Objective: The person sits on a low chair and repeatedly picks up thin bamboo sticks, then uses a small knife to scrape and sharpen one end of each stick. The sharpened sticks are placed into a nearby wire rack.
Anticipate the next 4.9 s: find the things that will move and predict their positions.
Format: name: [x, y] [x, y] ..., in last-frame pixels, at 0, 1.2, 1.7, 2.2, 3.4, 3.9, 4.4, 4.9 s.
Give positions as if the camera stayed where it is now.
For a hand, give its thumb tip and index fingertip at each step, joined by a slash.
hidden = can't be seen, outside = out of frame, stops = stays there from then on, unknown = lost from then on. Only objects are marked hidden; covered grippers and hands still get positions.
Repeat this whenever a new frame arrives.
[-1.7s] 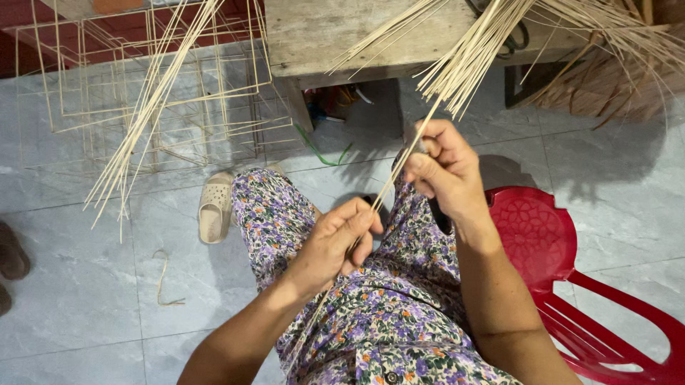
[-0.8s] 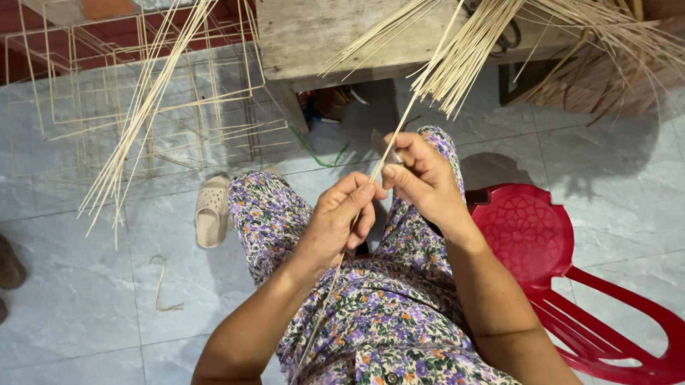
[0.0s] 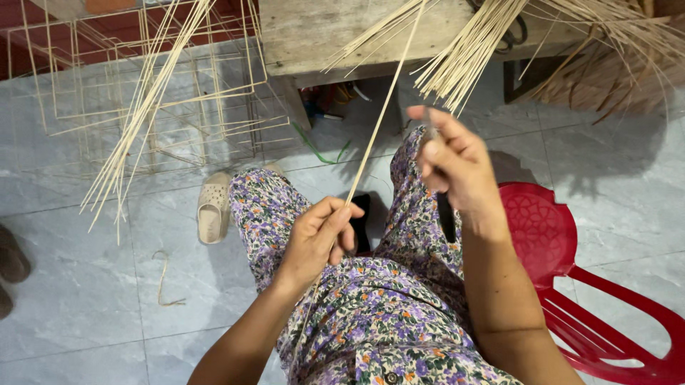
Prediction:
small black-handled knife: [437, 166] [399, 193] [479, 169] [391, 196] [355, 95] [379, 187] [423, 194] [451, 178]
long thin bamboo stick: [362, 171] [377, 130] [349, 115] [322, 88] [249, 90] [311, 78] [392, 97] [387, 152]
thin split bamboo strip: hidden hidden [458, 130] [372, 92] [325, 30] [309, 44] stops
left hand: [345, 211]/[358, 217] [360, 195]/[367, 193] [315, 216]/[320, 210] [319, 193]/[322, 186] [262, 196]/[265, 190] [296, 192]/[299, 186] [320, 217]/[324, 209] [312, 229]/[316, 222]
right hand: [427, 143]/[415, 114] [377, 180]/[369, 167] [495, 111]/[491, 115] [376, 174]/[360, 154] [332, 45]/[330, 46] [377, 128]/[339, 152] [421, 160]/[408, 128] [467, 135]/[437, 116]

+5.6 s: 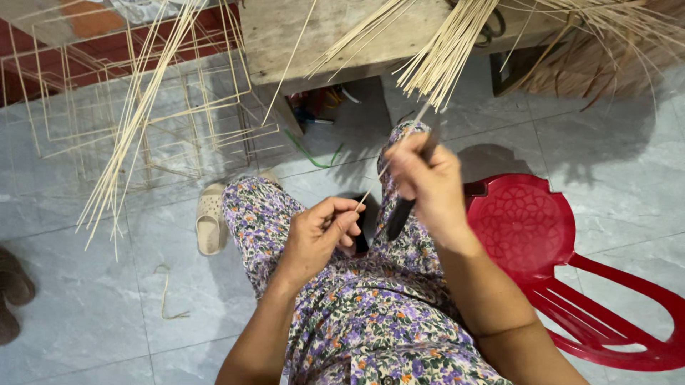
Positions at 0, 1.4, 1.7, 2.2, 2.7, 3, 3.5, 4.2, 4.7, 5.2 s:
small black-handled knife: [415, 180] [439, 162] [459, 170] [375, 208] [428, 171] [395, 208] [418, 201] [452, 172] [410, 197] [393, 214]
long thin bamboo stick: [375, 184] [372, 176] [359, 141] [373, 162] [371, 176] [397, 155] [376, 169] [375, 181] [390, 164] [398, 161]
left hand: [352, 214]/[360, 208] [310, 239]/[314, 231] [297, 228]/[302, 219] [340, 202]/[340, 205] [334, 214]/[337, 214] [339, 208]/[341, 207] [336, 211]/[344, 212] [326, 225]/[329, 223] [339, 216]/[343, 212] [351, 206]/[354, 207]
right hand: [399, 152]/[396, 158] [429, 137]/[425, 124] [450, 122]/[445, 84] [358, 205]/[346, 185] [412, 144]/[404, 126] [382, 202]/[368, 174] [402, 193]/[386, 153] [439, 142]/[429, 113] [395, 188]/[383, 171] [378, 210]/[363, 183]

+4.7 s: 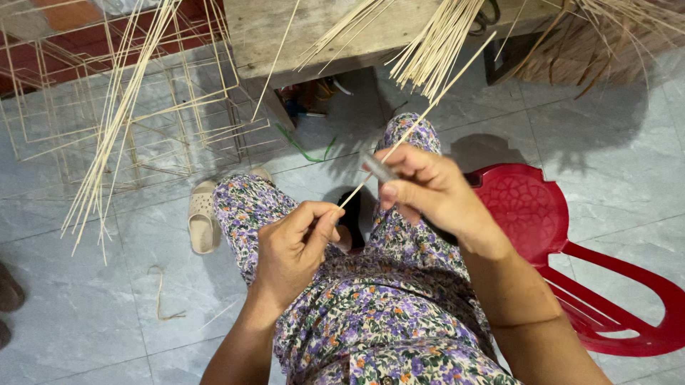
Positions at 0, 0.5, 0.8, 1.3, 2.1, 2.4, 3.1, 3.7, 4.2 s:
small black-handled knife: [405, 192] [388, 211] [421, 180] [426, 183] [391, 206] [431, 169] [438, 169] [430, 179] [395, 192]
long thin bamboo stick: [383, 160] [391, 157] [380, 169] [399, 152] [392, 159] [378, 166] [379, 163] [394, 128] [379, 151]
left hand: [334, 214]/[337, 210] [345, 203]/[348, 205] [350, 204]/[354, 201] [342, 204]/[348, 196] [346, 202]/[348, 200] [343, 204]/[346, 199] [336, 208]/[340, 200] [319, 191]/[326, 185] [342, 194]/[348, 185]
right hand: [388, 184]/[376, 168] [372, 207]/[356, 180] [404, 160]/[394, 142] [402, 170]/[391, 143] [381, 200]/[367, 173] [412, 153]/[403, 131] [415, 141]/[408, 122] [414, 159]/[405, 121] [379, 185]/[367, 151]

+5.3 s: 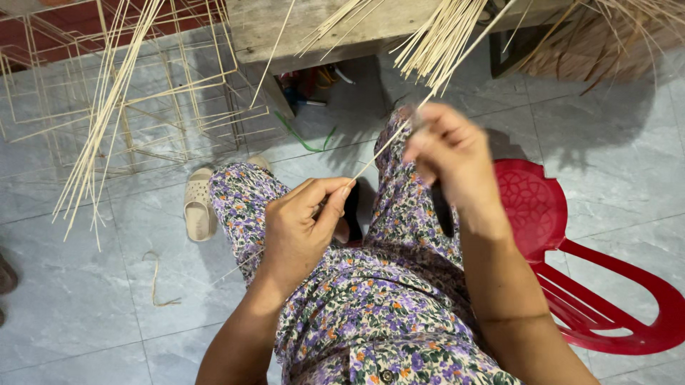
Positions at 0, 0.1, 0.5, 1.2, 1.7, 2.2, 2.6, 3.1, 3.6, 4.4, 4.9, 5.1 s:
small black-handled knife: [430, 171] [443, 151] [434, 165] [401, 186] [429, 171] [398, 189] [421, 167] [414, 176] [420, 171] [416, 159] [433, 147] [435, 143]
long thin bamboo stick: [375, 159] [380, 151] [391, 144] [384, 146] [377, 153] [379, 152] [375, 159] [373, 160] [377, 157] [375, 146] [378, 152] [378, 145]
left hand: [347, 191]/[353, 182] [344, 187]/[349, 177] [341, 191]/[346, 179] [346, 190]/[349, 181] [342, 192]/[345, 184] [348, 193]/[356, 190] [344, 197]/[353, 195] [346, 195]/[353, 184] [349, 193]/[356, 184] [341, 194]/[344, 181] [336, 206]/[342, 193] [329, 205]/[332, 192]
right hand: [415, 130]/[409, 110] [430, 117]/[425, 97] [414, 141]/[404, 116] [386, 169]/[376, 145] [409, 137]/[400, 117] [379, 182]/[365, 154] [401, 145]/[394, 128] [394, 165]/[384, 141] [398, 159]/[392, 128] [397, 147]/[391, 111] [412, 125]/[408, 98] [417, 120]/[415, 99]

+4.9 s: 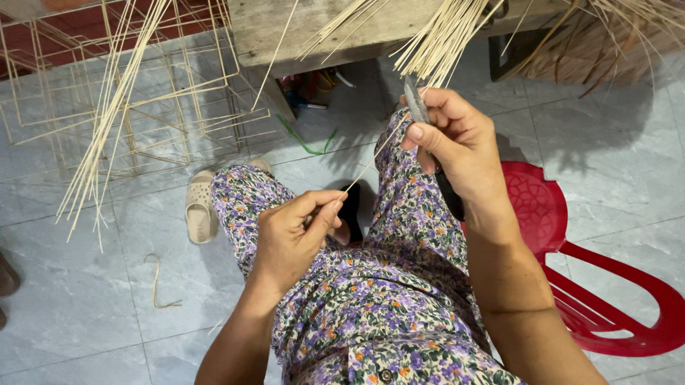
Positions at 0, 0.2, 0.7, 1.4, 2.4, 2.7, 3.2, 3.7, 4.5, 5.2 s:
small black-handled knife: [431, 148] [433, 144] [452, 133] [514, 124] [396, 185] [445, 146] [422, 172] [420, 160] [400, 187] [382, 202]
long thin bamboo stick: [377, 153] [377, 146] [382, 138] [402, 111] [404, 131] [407, 126] [407, 120] [399, 121] [399, 114] [377, 106]
left hand: [336, 206]/[342, 193] [328, 205]/[332, 192] [322, 204]/[325, 191] [301, 202]/[305, 190] [337, 191]/[344, 185] [334, 192]/[340, 187] [335, 191]/[341, 186] [341, 191]/[348, 187] [339, 189]/[347, 186] [335, 177]/[346, 175]
right hand: [411, 126]/[406, 99] [416, 121]/[413, 101] [432, 108]/[431, 94] [541, 52]/[536, 62] [388, 176]/[373, 155] [441, 115]/[435, 78] [409, 151]/[398, 120] [408, 133]/[395, 105] [387, 179]/[376, 139] [370, 198]/[356, 167]

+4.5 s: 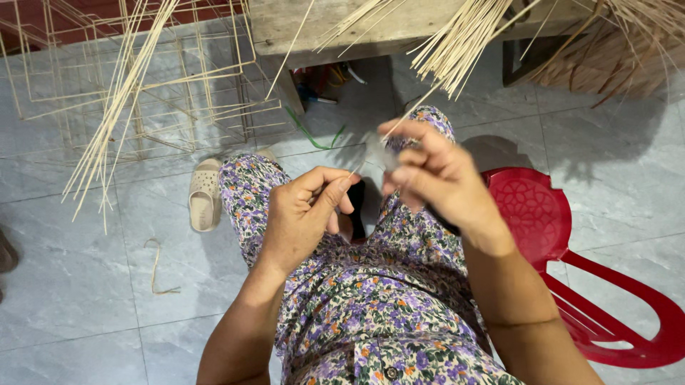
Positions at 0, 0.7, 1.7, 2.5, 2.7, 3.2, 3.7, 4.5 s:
small black-handled knife: [409, 184] [390, 198] [393, 228] [409, 182] [416, 183] [386, 194] [412, 165] [452, 128]
long thin bamboo stick: [412, 109] [389, 99] [328, 96] [290, 164] [345, 138] [370, 149] stops
left hand: [347, 182]/[355, 180] [343, 170]/[353, 169] [344, 140]/[346, 126] [379, 190]/[377, 155] [341, 181]/[342, 158] [348, 171]/[353, 160] [343, 186]/[351, 174] [328, 202]/[336, 190]
right hand: [396, 174]/[387, 133] [377, 193]/[365, 161] [379, 215]/[353, 203] [408, 147]/[391, 113] [410, 148]/[392, 114] [372, 183]/[358, 145] [400, 141]/[390, 124] [443, 94]/[433, 80]

